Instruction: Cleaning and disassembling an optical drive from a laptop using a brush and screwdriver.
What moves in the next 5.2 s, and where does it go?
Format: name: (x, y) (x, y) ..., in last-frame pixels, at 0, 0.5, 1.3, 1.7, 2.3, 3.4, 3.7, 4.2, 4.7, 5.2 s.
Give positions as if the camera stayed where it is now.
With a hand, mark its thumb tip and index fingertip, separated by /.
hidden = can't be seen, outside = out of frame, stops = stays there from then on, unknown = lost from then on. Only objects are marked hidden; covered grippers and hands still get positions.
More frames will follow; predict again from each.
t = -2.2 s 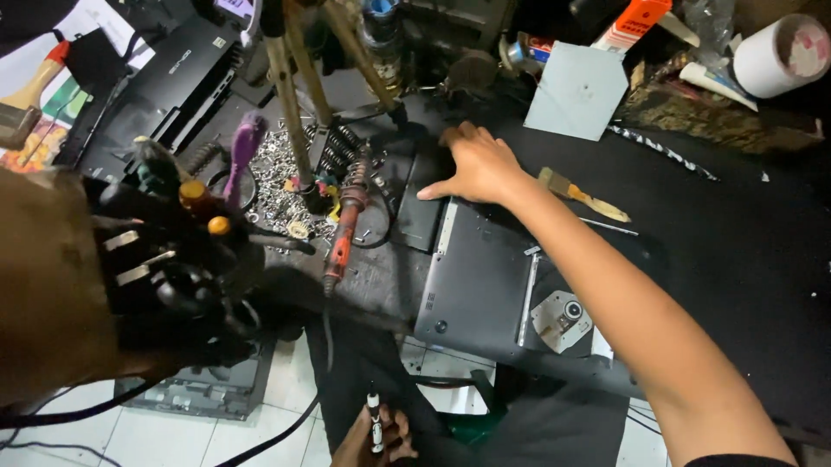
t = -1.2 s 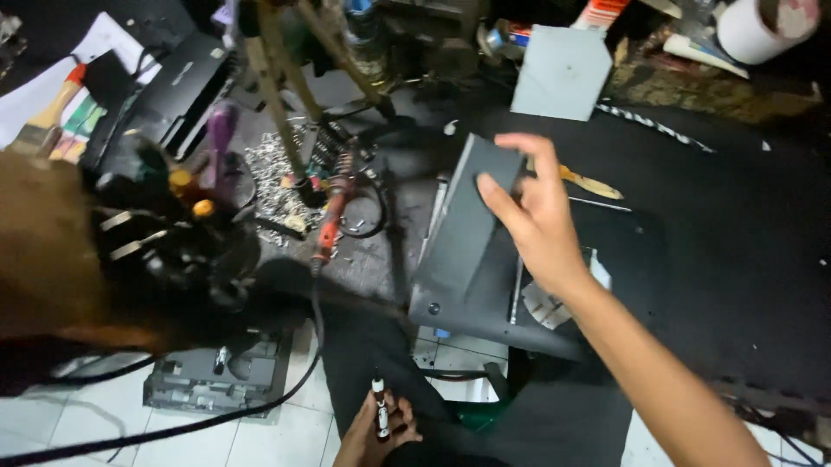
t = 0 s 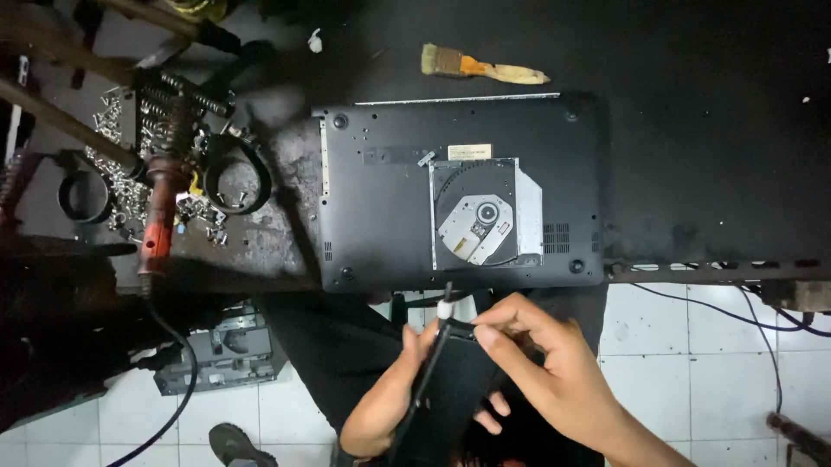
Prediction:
black bit case sleeve: (448, 396) (480, 407) (491, 419) (502, 425) (505, 423) (508, 413) (506, 416) (507, 420) (502, 416) (502, 415)
tray of screwdriver bits: (460, 331) (508, 312) (525, 312) (543, 317) (543, 320) (544, 310) (557, 300) (569, 293) (555, 290) (559, 287)
black and white screwdriver: (444, 313) (454, 319) (479, 317) (490, 323) (493, 322) (489, 313) stops
left hand: (407, 329)/(480, 324) (455, 338)/(490, 313) (474, 335)/(517, 309) (482, 335)/(544, 337) (488, 339)/(525, 310) (485, 335)/(533, 308) (483, 330)/(529, 305) (489, 331)/(533, 301) (489, 334)/(513, 294) (485, 326)/(533, 304)
right hand: (488, 339)/(480, 340) (529, 274)/(514, 272) (564, 258)/(539, 263) (583, 261)/(568, 265) (610, 257)/(575, 268) (602, 289)/(548, 282) (605, 276)/(570, 282) (615, 265)/(573, 265) (602, 262)/(558, 236) (607, 256)/(560, 253)

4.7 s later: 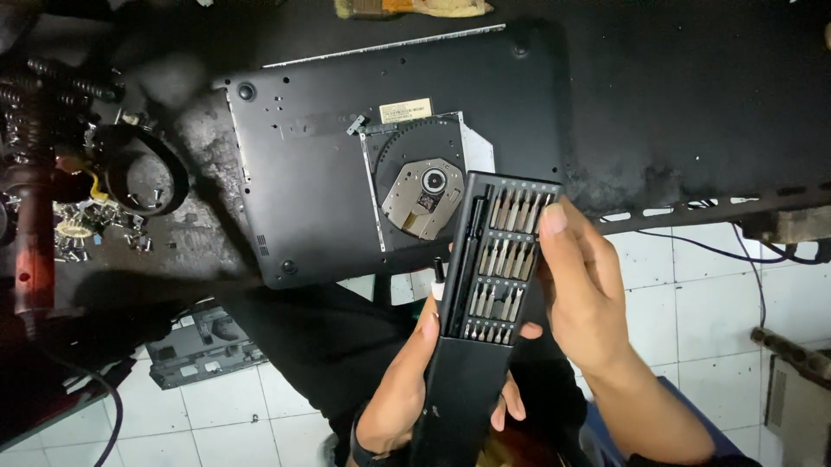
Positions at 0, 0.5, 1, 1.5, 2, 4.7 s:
black bit case sleeve: (461, 402) (459, 402) (420, 395) (441, 416) (435, 406) hidden
tray of screwdriver bits: (501, 259) (501, 258) (506, 248) (445, 308) (421, 279) (473, 379)
black and white screwdriver: (438, 288) (441, 290) (407, 306) (398, 324) (376, 294) (445, 352)
left hand: (438, 316)/(466, 264) (432, 308)/(488, 272) (403, 349)/(431, 314) (408, 322)/(449, 270) (387, 318)/(416, 285) (442, 383)/(465, 352)
right hand: (550, 220)/(500, 195) (552, 214)/(500, 217) (554, 198)/(509, 179) (471, 252)/(439, 253) (443, 374)/(448, 348) (545, 352)/(447, 341)

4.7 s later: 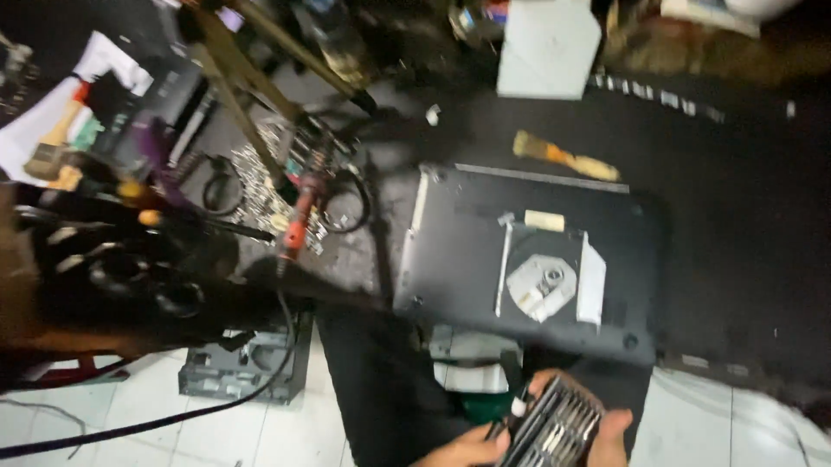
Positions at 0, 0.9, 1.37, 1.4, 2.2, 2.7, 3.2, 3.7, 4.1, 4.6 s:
black bit case sleeve: hidden outside outside outside (495, 439) (469, 436) (472, 385) (372, 158) (376, 166) (378, 169)
tray of screwdriver bits: (556, 425) (665, 396) (645, 391) (644, 390) hidden hidden hidden hidden hidden hidden
black and white screwdriver: (509, 415) (556, 407) (572, 393) (573, 394) (502, 347) (461, 361) (409, 392) (384, 384) (388, 385) (390, 377)
left hand: (501, 440)/(525, 425) (528, 410)/(534, 423) (548, 388)/(590, 418) (546, 389)/(589, 423) (476, 346)/(507, 351) (433, 365)/(479, 377) (400, 374)/(432, 384) (379, 373)/(394, 387) (381, 373)/(400, 382) (382, 368)/(400, 342)
right hand: (634, 416)/(535, 388) (797, 395)/(694, 363) (754, 364)/(668, 359) (750, 360)/(666, 358) (534, 395)/(528, 367) (512, 420)/(503, 405) (491, 331)/(486, 324) (364, 97)/(381, 131) (366, 123)/(390, 109) (378, 97)/(376, 90)

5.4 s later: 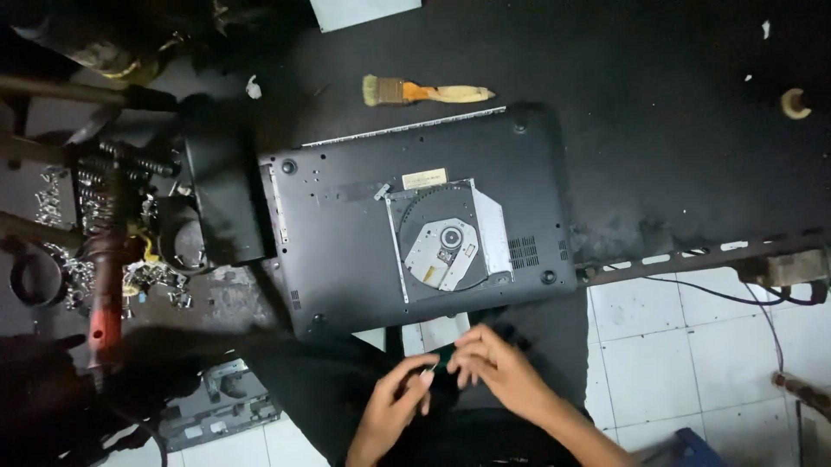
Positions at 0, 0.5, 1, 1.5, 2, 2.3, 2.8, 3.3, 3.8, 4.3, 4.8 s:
black and white screwdriver: (418, 384) (421, 367) (421, 360) (445, 415) (592, 321) (546, 267) (545, 302) (546, 235) (535, 238) (531, 233) (518, 209)
laptop optical drive: (447, 239) (447, 239) (447, 239) (447, 239) (447, 238) (455, 236) (470, 240) (477, 261) (480, 265) stops
left hand: (427, 379)/(438, 360) (437, 361)/(446, 348) (430, 361)/(432, 353) (459, 432)/(448, 388) (452, 310)/(428, 247) (434, 299)/(412, 235) (455, 295)/(424, 225) (424, 281)/(440, 226) (443, 274)/(435, 251) (443, 276)/(433, 252) (444, 278)/(440, 248)
right hand: (465, 357)/(459, 348) (451, 345)/(450, 344) (448, 344)/(446, 325) (467, 421)/(454, 405) (537, 322)/(540, 300) (509, 272)/(498, 251) (503, 309)/(488, 294) (505, 245)/(518, 226) (488, 246)/(505, 227) (490, 241)/(503, 224) (479, 228)/(486, 215)

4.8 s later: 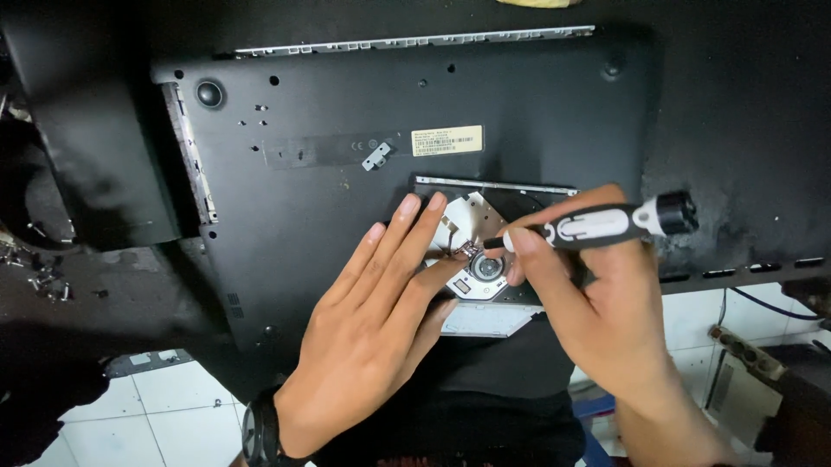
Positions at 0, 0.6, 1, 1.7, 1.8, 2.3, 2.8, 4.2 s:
black and white screwdriver: (595, 227) (589, 242) (611, 277) (621, 288) (611, 285) (613, 295) (603, 297) (595, 305)
right hand: (521, 242)/(536, 224) (517, 260)/(522, 242) (531, 265)/(568, 243) (535, 270)/(572, 248) (531, 272)/(569, 247) (528, 276)/(570, 252) (520, 281)/(562, 254) (515, 281)/(558, 256)

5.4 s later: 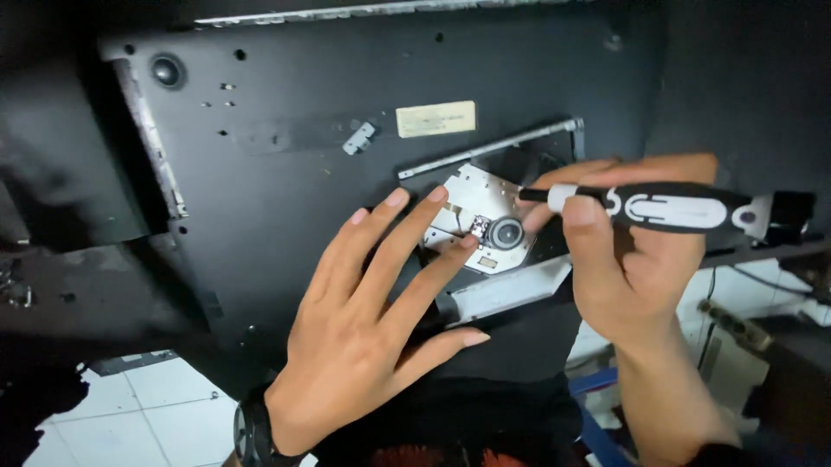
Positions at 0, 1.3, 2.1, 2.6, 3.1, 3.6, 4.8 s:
black and white screwdriver: (673, 209) (648, 258) (650, 260) (639, 272) (633, 273) (629, 271) (636, 266)
laptop optical drive: (497, 223) (509, 203) stops
left hand: (486, 331)/(467, 238) (497, 309)/(476, 225) stops
right hand: (570, 202)/(610, 180) (553, 241)/(603, 207) (556, 241)/(607, 208) (545, 248)/(600, 218) (540, 245)/(597, 217) (538, 244)/(597, 220) (546, 244)/(599, 215)

